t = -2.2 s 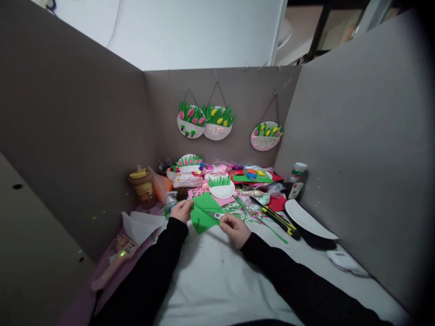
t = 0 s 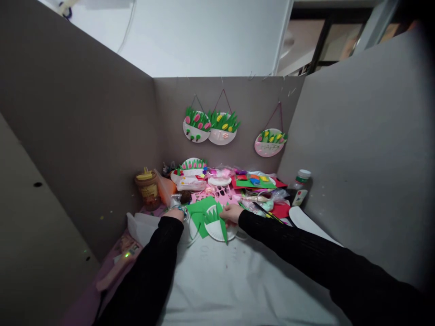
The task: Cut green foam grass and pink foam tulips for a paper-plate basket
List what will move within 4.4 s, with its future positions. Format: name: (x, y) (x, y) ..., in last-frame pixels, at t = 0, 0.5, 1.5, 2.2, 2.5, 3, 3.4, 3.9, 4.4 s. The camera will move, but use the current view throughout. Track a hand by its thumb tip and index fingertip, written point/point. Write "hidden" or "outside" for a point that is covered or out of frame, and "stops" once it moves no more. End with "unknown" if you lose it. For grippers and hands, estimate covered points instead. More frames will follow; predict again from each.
left hand: (183, 216)/(183, 217) (181, 217)/(183, 219) (216, 222)/(216, 226) (214, 223)/(216, 228) (215, 224)/(216, 229) (215, 226)/(217, 230) (214, 227)/(218, 230) (212, 226)/(217, 229) (215, 227)/(221, 223)
right hand: (218, 216)/(224, 216) (222, 217)/(228, 218) (228, 215)/(223, 214) stops

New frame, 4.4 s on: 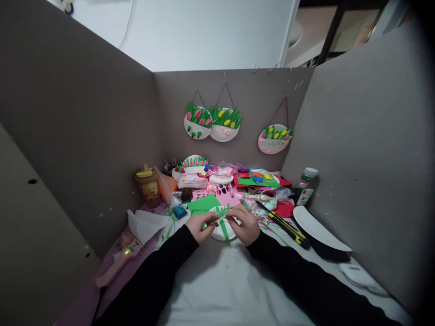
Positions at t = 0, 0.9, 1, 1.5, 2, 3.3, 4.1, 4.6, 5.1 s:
green foam grass blade: (224, 230) (224, 230) (224, 230) (216, 221) (220, 209) (208, 209) (214, 205) (204, 207) (208, 209)
left hand: (215, 226)/(221, 222) (189, 201)/(190, 203) (187, 203)/(187, 205) (206, 213)/(204, 219) (214, 216)/(214, 227) (214, 212)/(213, 220) (207, 207)/(204, 199) (211, 208)/(208, 211) (216, 212)/(214, 216)
right hand: (231, 217)/(226, 218) (230, 219)/(229, 219) (228, 221)/(228, 215) (227, 224)/(226, 215) (228, 221)/(231, 212) (227, 220)/(229, 221) (233, 211)/(240, 205) (228, 216)/(231, 215) (225, 220)/(228, 221)

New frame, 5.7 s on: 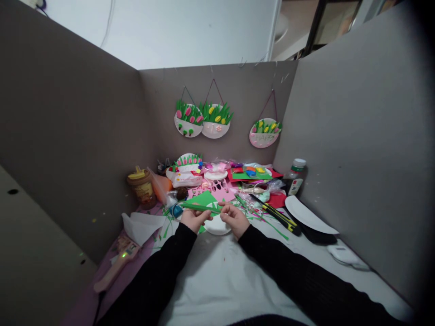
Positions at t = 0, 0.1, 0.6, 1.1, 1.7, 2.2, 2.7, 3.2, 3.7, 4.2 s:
right hand: (220, 214)/(222, 215) (220, 215)/(222, 215) (221, 215)/(223, 216) (220, 215)/(223, 216) (220, 215)/(222, 216) (219, 214)/(221, 216) (224, 206)/(223, 209) (217, 217)/(221, 221) (220, 214)/(222, 215) (219, 218)/(216, 219)

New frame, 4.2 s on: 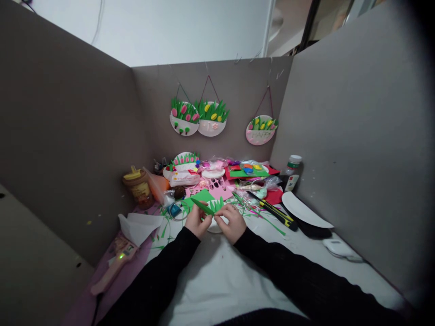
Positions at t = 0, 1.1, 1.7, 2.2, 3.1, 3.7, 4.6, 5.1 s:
green foam grass blade: (205, 208) (213, 216) (220, 221) (223, 212) (229, 206) (230, 204) (229, 206) (233, 203)
left hand: (213, 217)/(207, 207) (216, 217)/(209, 207) (219, 235)/(225, 228) (220, 231)/(222, 230) (218, 223)/(217, 225) (217, 223)/(217, 223) (217, 222)/(213, 222) (198, 219)/(197, 211)
right hand: (216, 217)/(214, 218) (221, 211)/(216, 211) (220, 221)/(218, 220) (221, 214)/(220, 211) (230, 204)/(232, 203) (231, 201)/(236, 203) (231, 202)/(235, 203) (235, 199)/(239, 203)

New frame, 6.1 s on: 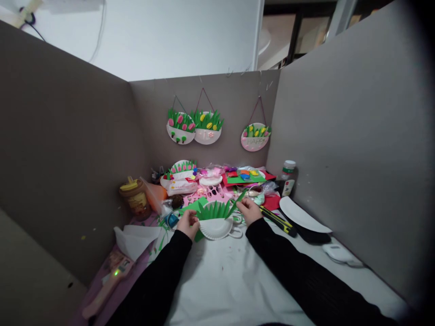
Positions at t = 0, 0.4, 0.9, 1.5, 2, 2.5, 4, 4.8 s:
green foam grass blade: (235, 205) (235, 205) (231, 210) (230, 212) (231, 209) (230, 205) (227, 210) (209, 189)
paper-plate basket with green grass: (215, 221) (216, 221) (215, 222) (216, 222) (217, 222) (215, 218) (211, 219) (202, 205)
left hand: (199, 224)/(196, 215) (199, 224)/(196, 216) (199, 226)/(196, 218) (198, 227)/(196, 220) (200, 226)/(195, 220) (199, 223)/(193, 218) (195, 221)/(197, 218) (192, 216)/(185, 211)
right hand: (237, 202)/(241, 207) (234, 205)/(239, 210) (231, 209)/(236, 212) (230, 209)/(237, 213) (229, 211)/(236, 211) (227, 215)/(228, 208) (225, 226)/(223, 220) (226, 215)/(226, 208)

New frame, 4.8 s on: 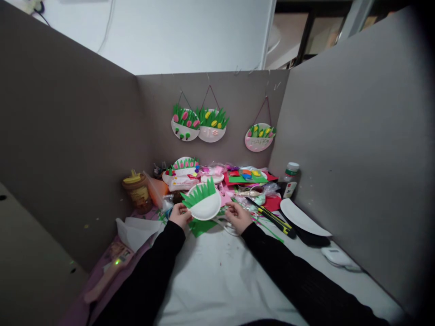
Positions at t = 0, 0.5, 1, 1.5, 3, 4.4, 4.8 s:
white-handled scissors: (228, 225) (228, 225) (228, 225) (228, 225) (228, 225) (221, 222) (237, 205)
green foam grass blade: (212, 185) (245, 184) (214, 190) (214, 190) (214, 190) (214, 190) hidden
paper-plate basket with green grass: (204, 201) (230, 190) (204, 202) stops
pink foam sheet with cutouts: (224, 194) (224, 194) (224, 194) (210, 196) (236, 170) hidden (189, 187)
left hand: (193, 211)/(185, 207) (187, 209)/(183, 202) (187, 220)/(194, 214) (183, 220)/(190, 222) (188, 221)/(190, 219) unknown
right hand: (226, 212)/(226, 205) (243, 197)/(246, 201) (231, 198)/(232, 196) (230, 200)/(229, 195) (259, 169)/(257, 166) (232, 227)/(232, 221) (233, 209)/(233, 208)

